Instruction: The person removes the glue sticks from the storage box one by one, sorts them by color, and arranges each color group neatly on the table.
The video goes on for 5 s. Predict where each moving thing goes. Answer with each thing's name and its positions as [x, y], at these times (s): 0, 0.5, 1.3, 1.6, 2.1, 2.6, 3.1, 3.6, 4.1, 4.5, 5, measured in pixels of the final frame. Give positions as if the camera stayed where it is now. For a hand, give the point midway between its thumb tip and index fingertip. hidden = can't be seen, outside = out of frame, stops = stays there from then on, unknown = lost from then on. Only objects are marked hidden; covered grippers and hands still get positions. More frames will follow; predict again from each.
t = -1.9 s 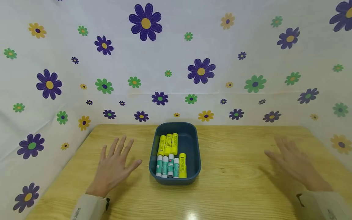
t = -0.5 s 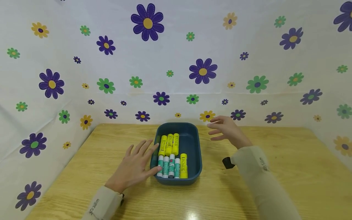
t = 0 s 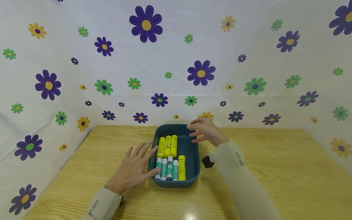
yellow glue stick: [174, 145] [174, 145] [174, 145] [174, 145] [174, 146] [174, 142] [178, 135] [185, 131] [193, 131] [201, 132] [207, 137]
right hand: [190, 125] [180, 130] [176, 137] [177, 138] [175, 140] [175, 138] [179, 131] [186, 127] [194, 126] [202, 128] [208, 132]

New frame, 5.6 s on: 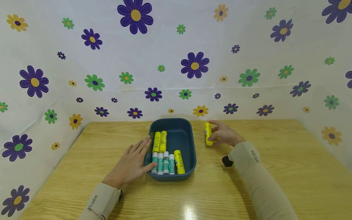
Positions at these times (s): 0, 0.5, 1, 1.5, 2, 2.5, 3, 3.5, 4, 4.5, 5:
right hand: [209, 130] [211, 131] [210, 133] [210, 133] [210, 133] [210, 133] [210, 131] [210, 122] [205, 119] [195, 117] [184, 118]

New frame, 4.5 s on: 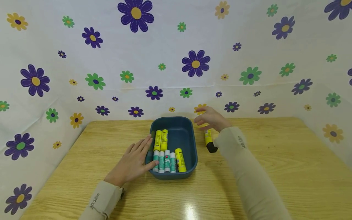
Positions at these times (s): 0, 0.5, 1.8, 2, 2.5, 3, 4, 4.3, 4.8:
yellow glue stick: [164, 140] [164, 140] [164, 140] [164, 140] [164, 140] [163, 140] [166, 132] [171, 127] [180, 123]
right hand: [196, 116] [185, 116] [168, 129] [169, 130] [166, 132] [164, 134] [167, 127] [171, 122] [180, 118]

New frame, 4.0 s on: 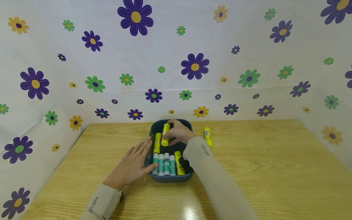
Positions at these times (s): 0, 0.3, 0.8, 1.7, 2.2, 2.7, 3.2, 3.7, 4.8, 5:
yellow glue stick: [166, 134] [170, 130] [179, 126] [191, 124] [200, 125] [208, 126] [214, 130] [215, 134] [213, 138] [214, 137]
right hand: [166, 129] [171, 124] [179, 120] [191, 118] [200, 119] [208, 121] [214, 125] [215, 129] [212, 133] [213, 130]

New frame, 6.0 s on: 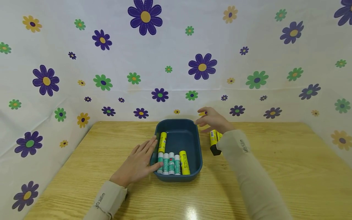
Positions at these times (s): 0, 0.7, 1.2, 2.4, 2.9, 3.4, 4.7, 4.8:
yellow glue stick: [162, 142] [162, 142] [162, 142] [162, 142] [161, 142] [163, 137] [183, 125] [185, 124]
right hand: [197, 116] [180, 122] [173, 126] [165, 135] [164, 135] [163, 131] [183, 119] [185, 119]

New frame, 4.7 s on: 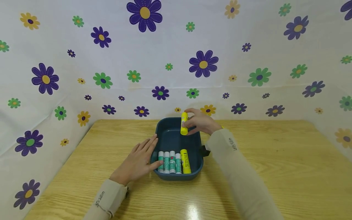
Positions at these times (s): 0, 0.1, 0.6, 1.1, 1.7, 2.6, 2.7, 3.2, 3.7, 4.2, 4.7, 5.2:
yellow glue stick: [184, 123] [186, 123] [192, 123] [199, 124] [209, 124] [225, 126] [226, 127] [229, 129] [231, 132] [231, 136] stops
right hand: [184, 117] [186, 117] [192, 117] [199, 117] [209, 118] [224, 120] [225, 121] [228, 123] [229, 127] [228, 131] [227, 132] [230, 126]

